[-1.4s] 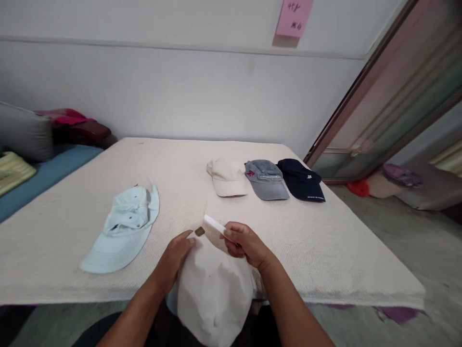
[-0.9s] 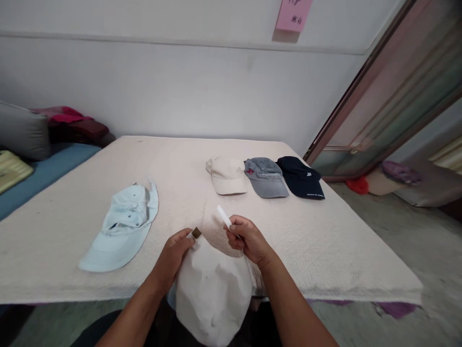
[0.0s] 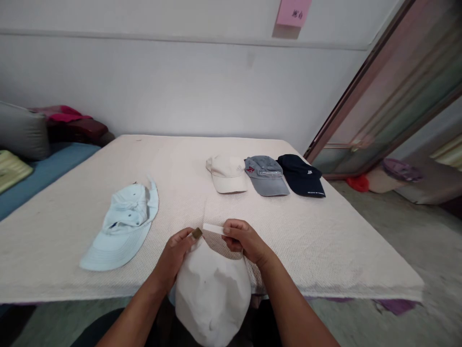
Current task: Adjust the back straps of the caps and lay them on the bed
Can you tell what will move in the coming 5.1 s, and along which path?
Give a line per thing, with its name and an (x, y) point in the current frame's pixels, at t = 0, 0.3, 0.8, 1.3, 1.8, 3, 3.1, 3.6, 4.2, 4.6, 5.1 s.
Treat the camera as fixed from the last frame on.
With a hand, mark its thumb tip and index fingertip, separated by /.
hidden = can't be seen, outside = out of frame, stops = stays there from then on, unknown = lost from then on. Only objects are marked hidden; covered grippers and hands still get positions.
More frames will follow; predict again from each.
white cap with CK logo: (213, 290) (213, 291) (212, 292) (213, 294) (212, 295) (213, 300) stops
left hand: (201, 236)/(203, 237) (201, 234)/(203, 240) (202, 237)/(206, 242) (206, 241)/(207, 243) (202, 240)/(204, 244) (207, 245)/(204, 252) (207, 247)/(205, 251) (209, 246)/(208, 253) (211, 252)/(207, 247) stops
right hand: (224, 232)/(229, 237) (222, 233)/(229, 239) (219, 236)/(222, 244) (218, 242)/(222, 246) (218, 242)/(223, 245) (216, 244)/(220, 248) (215, 243)/(219, 246) (213, 246)/(214, 245) (213, 248)/(212, 244) (211, 248)/(210, 243) (210, 248)/(205, 239)

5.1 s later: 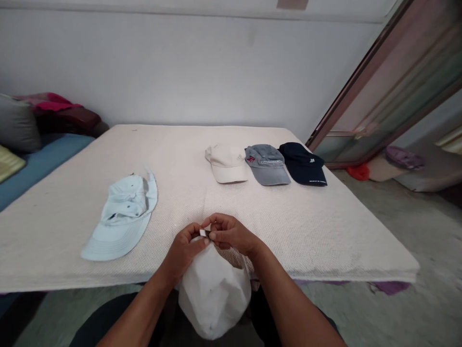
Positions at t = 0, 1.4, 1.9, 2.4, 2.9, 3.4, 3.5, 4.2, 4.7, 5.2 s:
white cap with CK logo: (214, 287) (216, 284) (216, 284) (216, 285) (216, 285) (216, 285) (215, 285) (214, 286) (193, 259) (178, 224)
left hand: (211, 238)/(207, 235) (209, 238)/(205, 230) (204, 237)/(204, 222) (205, 239)/(204, 226) (205, 235)/(207, 227) (204, 229)/(205, 232) (206, 230)/(206, 233) (207, 232)/(208, 232) (173, 212)/(178, 214) (147, 197)/(151, 184)
right hand: (210, 237)/(205, 228) (215, 231)/(211, 226) (215, 230)/(211, 224) (214, 231)/(213, 225) (213, 232)/(211, 226) (214, 230)/(210, 225) (214, 229)/(211, 224) (215, 228)/(212, 224) (222, 222)/(216, 226) (242, 237)/(232, 225)

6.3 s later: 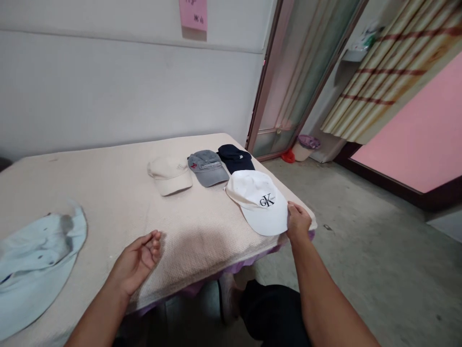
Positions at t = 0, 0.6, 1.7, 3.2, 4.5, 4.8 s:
light blue cap: (35, 265) (35, 265) (35, 268) (73, 317) (108, 328) (111, 326)
left hand: (154, 239)/(155, 234) (46, 275)/(36, 276) outside (53, 335)/(71, 309) (114, 267)/(117, 272) (115, 267)/(121, 268)
right hand: (291, 203)/(288, 202) (174, 228)/(169, 228) (98, 287)/(90, 291) (136, 265)/(129, 265) (143, 258)/(146, 264) (145, 253)/(147, 260)

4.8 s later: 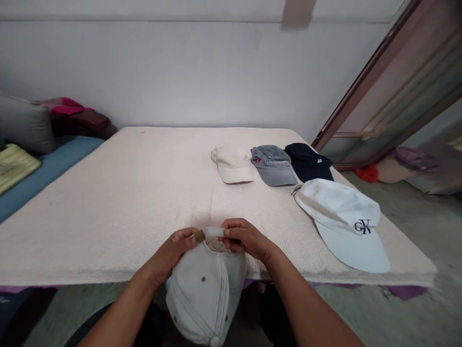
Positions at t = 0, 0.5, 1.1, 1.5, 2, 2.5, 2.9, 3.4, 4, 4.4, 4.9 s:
left hand: (204, 238)/(205, 240) (204, 243)/(205, 245) (207, 246)/(208, 247) (209, 244)/(207, 249) (210, 245)/(209, 251) (209, 246)/(209, 249) (211, 243)/(207, 249) (209, 239)/(204, 245) (209, 238)/(205, 243) stops
right hand: (223, 233)/(225, 241) (218, 236)/(219, 246) (216, 239)/(217, 248) (215, 241)/(218, 249) (214, 242)/(213, 241) (216, 240)/(218, 240) (216, 240)/(218, 240) (215, 238)/(218, 238) (216, 237)/(217, 236) stops

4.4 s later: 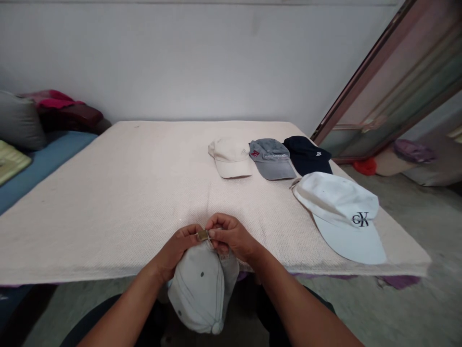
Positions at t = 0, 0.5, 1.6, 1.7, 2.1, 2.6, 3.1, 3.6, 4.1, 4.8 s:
left hand: (206, 235)/(202, 239) (207, 237)/(205, 239) (207, 230)/(205, 237) (206, 230)/(205, 238) (203, 234)/(206, 239) (205, 236)/(200, 238) (207, 234)/(206, 236) (208, 233)/(206, 240) (209, 230)/(217, 240) (207, 232)/(202, 231)
right hand: (209, 232)/(209, 229) (210, 234)/(210, 231) (210, 229)/(212, 239) (210, 232)/(212, 240) (210, 230)/(212, 239) (212, 230)/(218, 236) (213, 231)/(218, 237) (214, 232)/(217, 239) (213, 228)/(208, 231) (208, 235)/(207, 229)

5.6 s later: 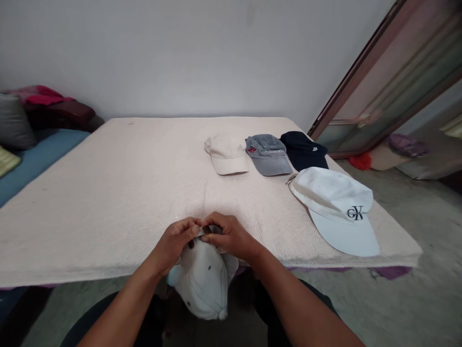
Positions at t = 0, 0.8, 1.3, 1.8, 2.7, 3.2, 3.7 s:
light blue cap: (202, 275) (207, 276) (209, 285) (210, 285) (212, 290) (187, 246) (249, 211)
left hand: (200, 225)/(203, 228) (198, 229)/(199, 235) (202, 243)/(207, 241) (207, 235)/(207, 245) (210, 240)/(208, 245) (161, 197)/(163, 201) (215, 201)/(225, 205)
right hand: (203, 239)/(203, 231) (207, 238)/(210, 232) (214, 239)/(208, 232) (208, 241)/(207, 234) (215, 233)/(214, 229) (228, 242)/(222, 240) (267, 194)/(268, 192)

